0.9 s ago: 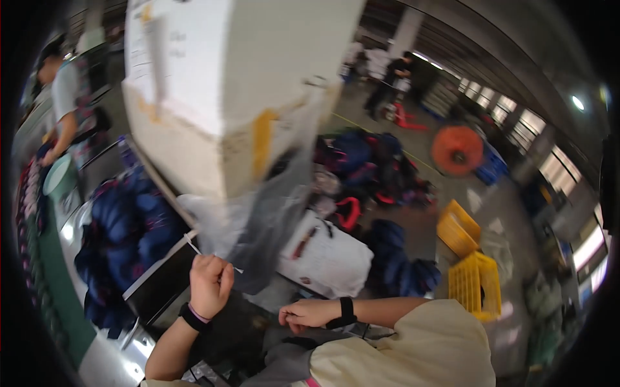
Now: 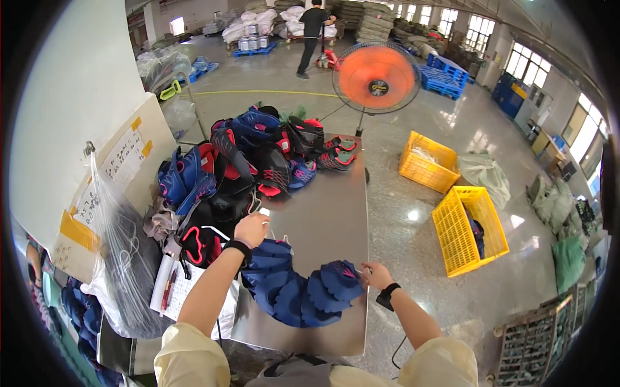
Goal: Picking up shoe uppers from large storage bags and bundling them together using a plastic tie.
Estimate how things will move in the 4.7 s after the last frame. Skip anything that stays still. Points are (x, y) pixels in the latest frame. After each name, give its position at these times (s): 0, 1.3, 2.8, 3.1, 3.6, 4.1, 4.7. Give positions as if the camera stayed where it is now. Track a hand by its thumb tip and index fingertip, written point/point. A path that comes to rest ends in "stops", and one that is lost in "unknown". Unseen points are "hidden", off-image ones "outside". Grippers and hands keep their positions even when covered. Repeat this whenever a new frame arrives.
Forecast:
right hand: (366, 271)/(364, 269) outside unknown

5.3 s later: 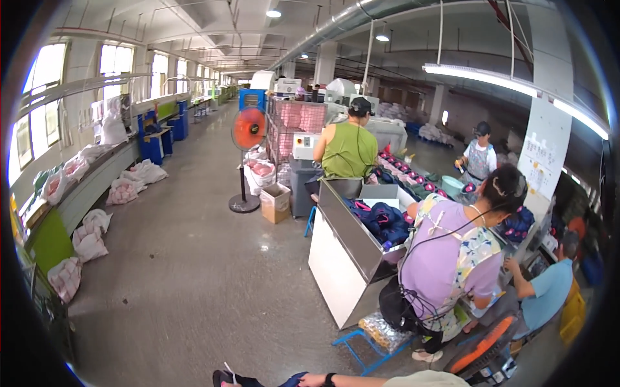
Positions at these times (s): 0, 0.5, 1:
bundle of blue shoe uppers: (266, 383) (291, 277) (371, 197)
white plastic tie: (232, 374) (244, 262) hidden
left hand: (235, 384)/(236, 384) (252, 267)/(252, 276) (347, 198)/(349, 200)
right hand: (298, 386)/outside (328, 250)/(326, 257) (384, 218)/(383, 219)

